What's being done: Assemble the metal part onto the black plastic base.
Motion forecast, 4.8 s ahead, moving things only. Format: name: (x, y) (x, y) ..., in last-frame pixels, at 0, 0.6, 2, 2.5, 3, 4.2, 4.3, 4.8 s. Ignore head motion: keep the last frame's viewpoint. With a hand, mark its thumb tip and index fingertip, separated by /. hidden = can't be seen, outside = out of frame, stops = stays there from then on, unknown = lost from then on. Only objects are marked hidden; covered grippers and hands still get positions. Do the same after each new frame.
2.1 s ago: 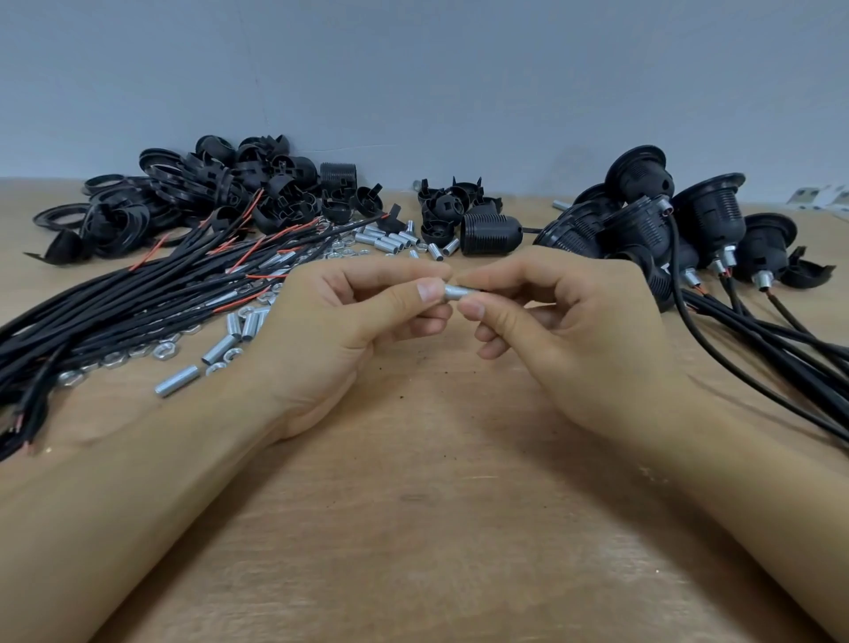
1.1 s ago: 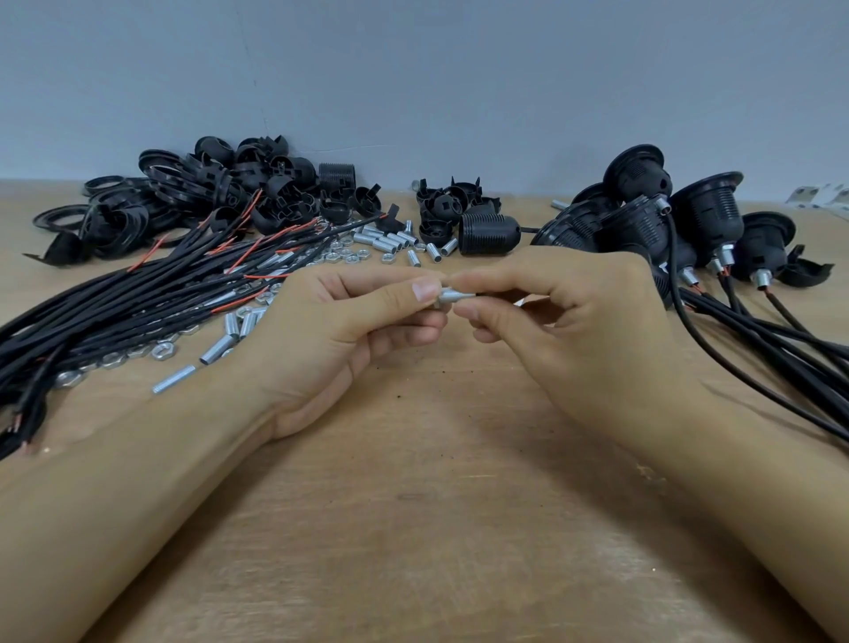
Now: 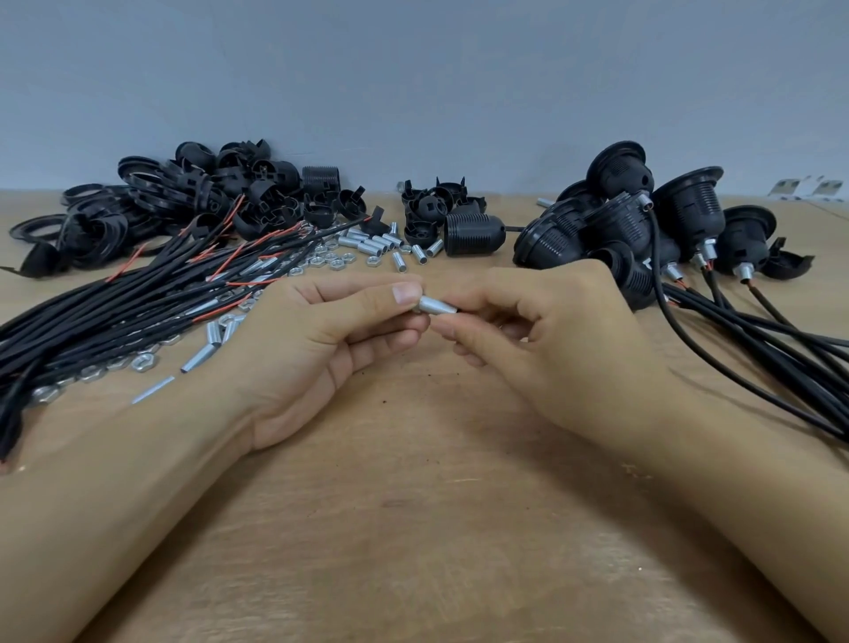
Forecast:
threaded metal tube: (438, 306) (440, 300) (435, 289) (442, 289) (447, 289) (441, 280) (441, 287) (442, 288)
metal hex nut: (421, 305) (423, 301) (420, 285) (423, 285) (428, 286) (428, 276) (429, 283) (429, 285)
left hand: (409, 300)/(426, 290) (411, 298)/(425, 286) (419, 311)/(421, 275) (425, 303)/(423, 279) (418, 302)/(438, 289) (425, 297)/(427, 247) (426, 301)/(428, 251) (426, 305)/(425, 244)
right hand: (440, 315)/(435, 314) (450, 299)/(451, 306) (446, 300)/(437, 300) (453, 291)/(429, 300) (456, 281)/(481, 318) (458, 281)/(444, 293) (456, 284)/(440, 310) (461, 282)/(437, 308)

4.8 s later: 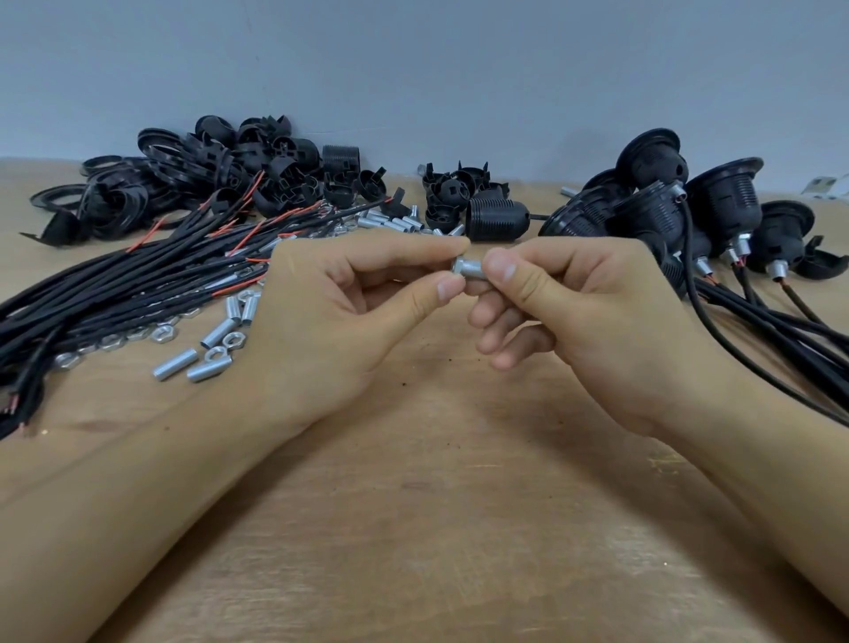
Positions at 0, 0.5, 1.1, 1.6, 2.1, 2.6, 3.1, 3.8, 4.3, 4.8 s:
threaded metal tube: (472, 269) (471, 265) (470, 270) (475, 275) (479, 279) (471, 290) (480, 277) (484, 272) (471, 285) (453, 292)
metal hex nut: (458, 266) (456, 263) (455, 266) (453, 266) (455, 274) (449, 292) (466, 277) (476, 272) (460, 285) (445, 299)
left hand: (453, 287)/(455, 224) (450, 277)/(454, 227) (451, 283)/(457, 230) (447, 280)/(456, 238) (451, 290)/(461, 259) (442, 285)/(462, 302) (422, 280)/(447, 222) (407, 265)/(423, 186) (453, 279)/(460, 266) (445, 276)/(468, 303)
right hand: (493, 263)/(465, 290) (483, 269)/(468, 257) (484, 271)/(476, 277) (478, 286)/(464, 289) (487, 276)/(457, 264) (478, 286)/(463, 275) (493, 253)/(487, 322) (492, 243)/(486, 316) (477, 260)/(473, 328) (473, 274)/(471, 315)

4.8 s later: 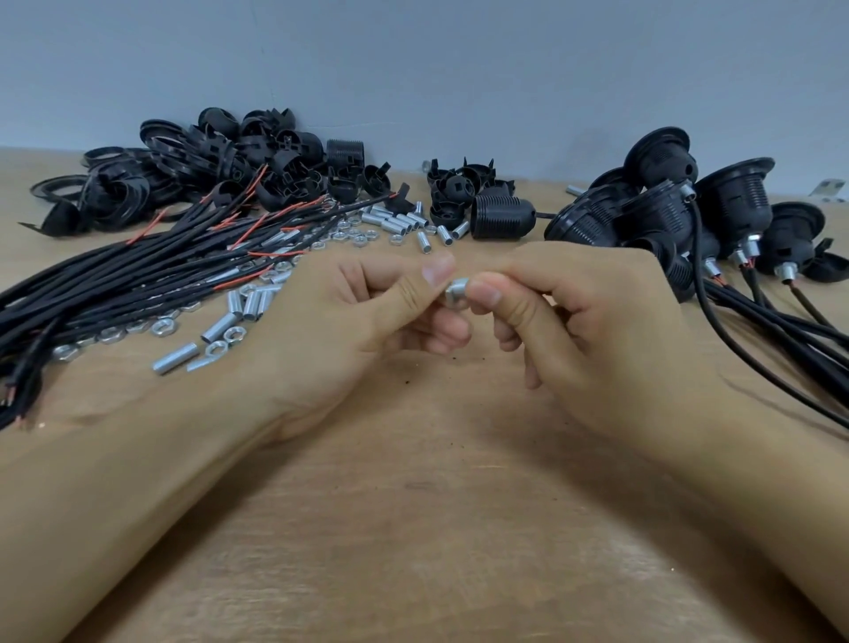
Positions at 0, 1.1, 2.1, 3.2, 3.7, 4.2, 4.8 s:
threaded metal tube: (459, 289) hidden (472, 261) (448, 282) (483, 269) (473, 277) (465, 261)
metal hex nut: (451, 296) hidden (455, 260) (433, 283) (379, 278) (351, 281) hidden
left hand: (451, 272)/(474, 300) (452, 278)/(456, 258) (416, 199)/(466, 257) (435, 235)/(416, 339) (381, 256)/(378, 249) (382, 226)/(378, 230) (452, 283)/(455, 259)
right hand: (480, 270)/(477, 313) (481, 257)/(485, 306) (492, 249)/(485, 270) (471, 273)/(470, 309) (496, 260)/(496, 291) (487, 269)/(482, 296) (474, 261)/(457, 260)

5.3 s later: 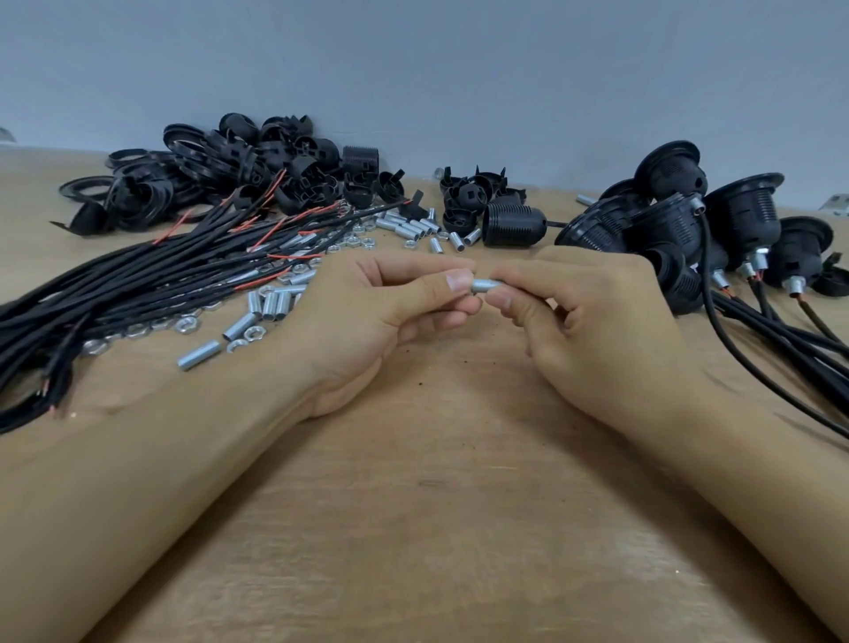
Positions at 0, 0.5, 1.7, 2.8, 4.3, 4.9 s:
metal hex nut: (472, 286) (467, 285) (469, 286) (479, 281) (496, 282) (467, 283)
black lamp socket with cord: (674, 278) (674, 278) (674, 278) (674, 278) (674, 278) (694, 262)
left hand: (460, 286)/(471, 276) (457, 283)/(475, 278) (457, 289)/(467, 274) (417, 304)/(452, 235) (492, 286)/(479, 249) (464, 293)/(462, 280)
right hand: (502, 281)/(487, 292) (494, 282)/(494, 283) (488, 287)/(468, 273) (508, 254)/(500, 313) (504, 248)/(498, 322) (729, 199)/(742, 222)

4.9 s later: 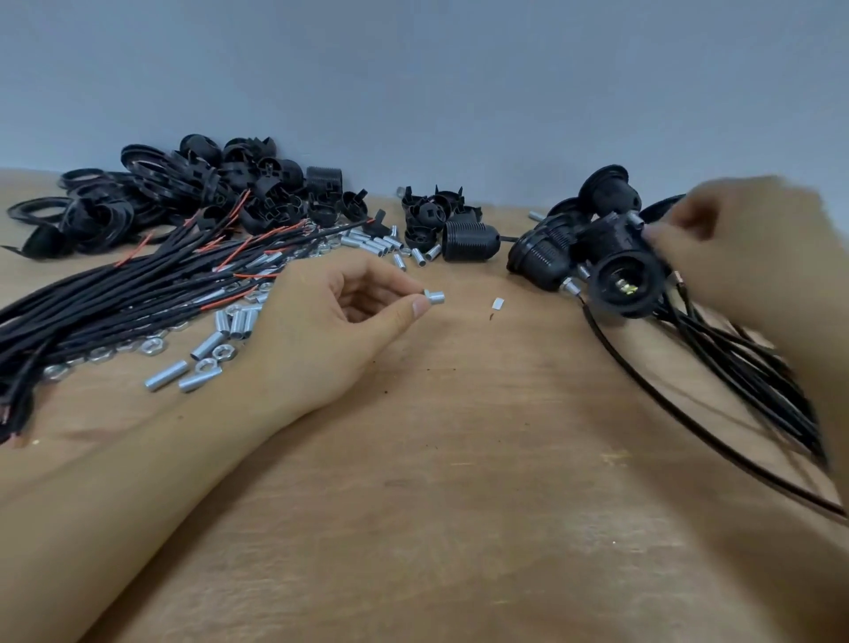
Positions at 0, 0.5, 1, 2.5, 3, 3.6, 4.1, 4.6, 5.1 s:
threaded metal tube: (434, 297) (438, 310) hidden (456, 283) (436, 295) (434, 302) (444, 295) (453, 297) (456, 297)
metal hex nut: (426, 297) (430, 310) hidden (460, 283) (437, 295) (437, 302) (439, 295) (451, 295) (448, 297)
black plastic base cap: (422, 237) (422, 237) (422, 237) (428, 222) (404, 294) (411, 303) (412, 296) (427, 297) (423, 297)
black lamp socket with cord: (624, 273) (600, 293) (607, 290) stops
left hand: (424, 307)/(422, 295) (427, 315)/(429, 308) (424, 309)/(423, 300) (432, 244)/(421, 238) (393, 288)/(408, 271) (401, 309)/(414, 278) (407, 300)/(416, 270) (415, 298)/(426, 268) (414, 300)/(427, 270)
right hand: (647, 219)/(659, 239) (597, 353)/(639, 348) (424, 298)/(424, 288) (466, 294)/(466, 287) (442, 306)/(443, 293) (442, 303)/(444, 304) (456, 263)/(449, 300) (460, 260)/(466, 324) (466, 256)/(461, 332)

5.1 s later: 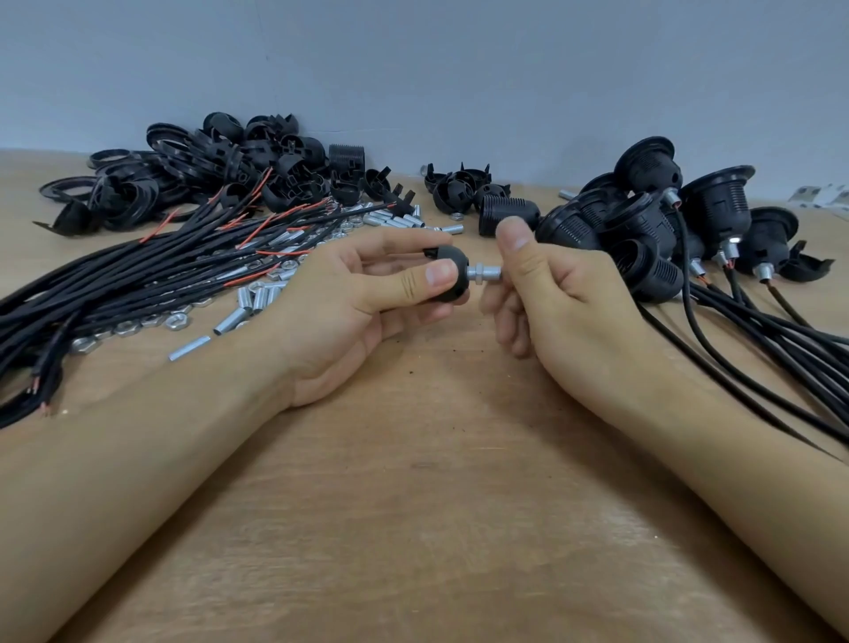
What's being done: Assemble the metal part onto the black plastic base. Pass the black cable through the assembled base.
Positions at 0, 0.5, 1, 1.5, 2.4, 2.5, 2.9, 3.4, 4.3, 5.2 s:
black plastic base cap: (451, 273) (453, 274) (451, 272) (456, 276) (461, 264) (462, 273) (472, 266) (546, 205) (543, 227) (531, 234)
black cable with red wire ends: hidden hidden hidden hidden hidden hidden (207, 199) (318, 160) (323, 174) (328, 181)
left hand: (443, 273)/(456, 244) (445, 272)/(455, 242) (449, 275)/(456, 242) (448, 279)/(457, 243) (390, 246)/(393, 222) (259, 214)/(269, 190) (180, 232)/(181, 194) (277, 136)/(315, 132) (250, 141)/(245, 140) (260, 149)/(256, 148)
right hand: (499, 226)/(491, 310) (483, 241)/(492, 294) (503, 219)/(490, 302) (498, 225)/(483, 315) (488, 249)/(492, 304) (489, 249)/(490, 303) (498, 242)/(497, 299) (578, 201)/(567, 246) (570, 229)/(572, 264) (552, 232)/(559, 274)

